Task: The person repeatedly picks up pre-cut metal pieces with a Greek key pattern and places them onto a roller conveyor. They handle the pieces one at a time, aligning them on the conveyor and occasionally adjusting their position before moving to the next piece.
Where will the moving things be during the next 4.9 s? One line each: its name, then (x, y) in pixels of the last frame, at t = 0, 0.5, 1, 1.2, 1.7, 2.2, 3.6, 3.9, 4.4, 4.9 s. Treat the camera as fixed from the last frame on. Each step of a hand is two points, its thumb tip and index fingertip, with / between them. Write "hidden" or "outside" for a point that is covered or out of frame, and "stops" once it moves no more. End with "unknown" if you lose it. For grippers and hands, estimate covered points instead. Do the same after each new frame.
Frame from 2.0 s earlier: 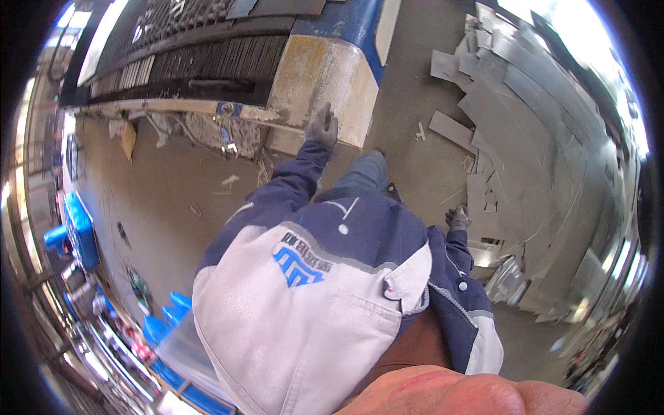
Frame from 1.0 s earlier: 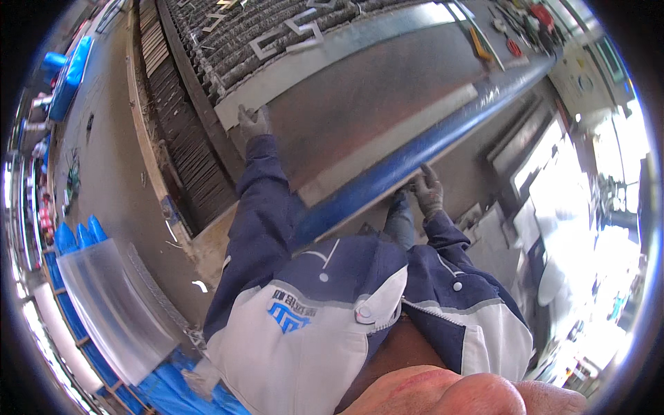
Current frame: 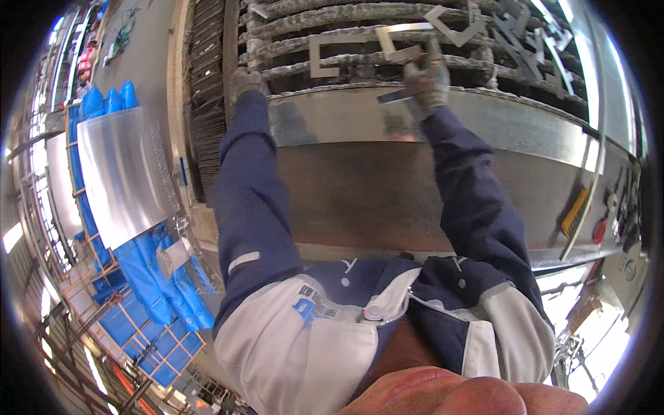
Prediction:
bunch of cut metal pieces: hidden hidden hidden hidden hidden hidden hidden hidden (347, 52) (380, 42)
C-shaped metal piece: (402, 40) (405, 45) (403, 46) (401, 46) (400, 51) (402, 54) (396, 53) (399, 46) (388, 25) hidden
angular C-shaped metal piece: (454, 24) (454, 24) (454, 24) (454, 24) (454, 24) (454, 24) (454, 24) (454, 24) (454, 24) (449, 9)
left hand: (256, 69)/(248, 73) (249, 73)/(243, 76) (265, 68)/(254, 66) (258, 63)/(245, 64) (255, 62)/(251, 61) (253, 64)/(250, 63) (246, 52)/(234, 43) (317, 66)/(314, 48) (346, 64)/(333, 55) (379, 43)/(368, 32)
right hand: (407, 60)/(424, 38) (417, 64)/(426, 46) (415, 68)/(425, 48) (416, 67)/(423, 48) (417, 66)/(421, 49) (417, 67)/(420, 48) (416, 67)/(420, 49) (410, 68)/(419, 48) (384, 46)/(400, 36) (442, 35)/(448, 21)

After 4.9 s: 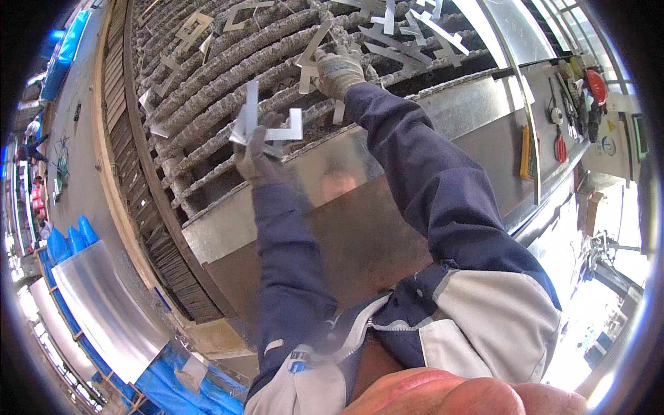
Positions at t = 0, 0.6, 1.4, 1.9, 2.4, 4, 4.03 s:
bunch of cut metal pieces: (264, 122) (274, 88) (283, 103) (284, 104) (282, 99) (292, 83) (295, 83)
left hand: (262, 126)/(251, 117) (268, 100)/(280, 82) (245, 107)/(263, 82) (249, 106)/(268, 81) (249, 105)/(269, 82) (273, 108)/(279, 79) (275, 107)/(282, 80)
right hand: (321, 77)/(320, 60) (284, 115)/(270, 84) (341, 50)/(343, 40) (321, 27)/(322, 27) (307, 137)/(288, 113) (392, 61)/(391, 40) (394, 59)/(394, 39)

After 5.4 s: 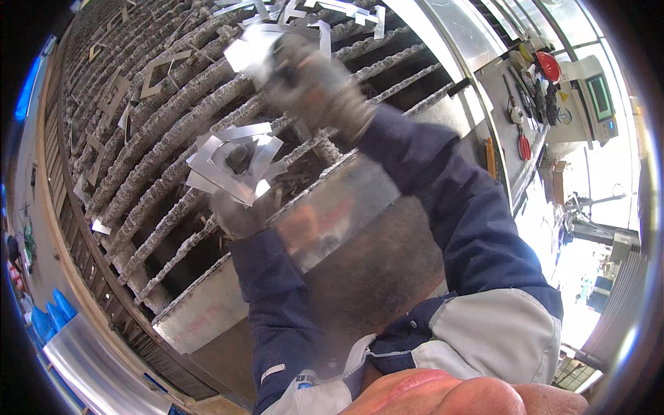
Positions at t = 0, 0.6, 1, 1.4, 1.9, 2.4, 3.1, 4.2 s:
bunch of cut metal pieces: (234, 161) (247, 183) (249, 188) (250, 188) (217, 174) (252, 180) hidden hidden
notched metal strip: (342, 10) (330, 7) outside (359, 28) (175, 130) hidden hidden hidden
hooked flat metal pieces: hidden (296, 34) (296, 34) (296, 34) (296, 34) (296, 34) (279, 34) (328, 52)
left hand: (253, 188)/(234, 165) (225, 203)/(233, 191) (219, 209)/(228, 195) (233, 204)/(239, 194) (212, 196)/(222, 175) (220, 199)/(229, 181) unknown
right hand: (272, 89)/(281, 72) (350, 19)/(354, 4) (353, 8)/(363, 2) (355, 15)/(350, 12) (240, 187)/(215, 139) (255, 74)/(248, 55) (261, 0)/outside (292, 15)/(281, 8)

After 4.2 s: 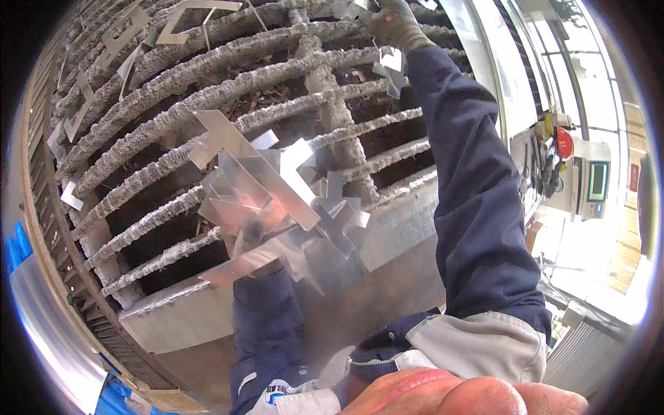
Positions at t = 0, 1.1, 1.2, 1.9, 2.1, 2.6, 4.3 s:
bunch of cut metal pieces: hidden hidden hidden (283, 177) (260, 190) (294, 173) (270, 192)
hooked flat metal pieces: (390, 68) (396, 59) (395, 56) (346, 48) hidden hidden hidden
right hand: (371, 12)/outside (388, 40)/(401, 26) (381, 29)/(392, 16) (307, 19)/(303, 7) (262, 205)/(252, 150) (257, 12)/outside outside

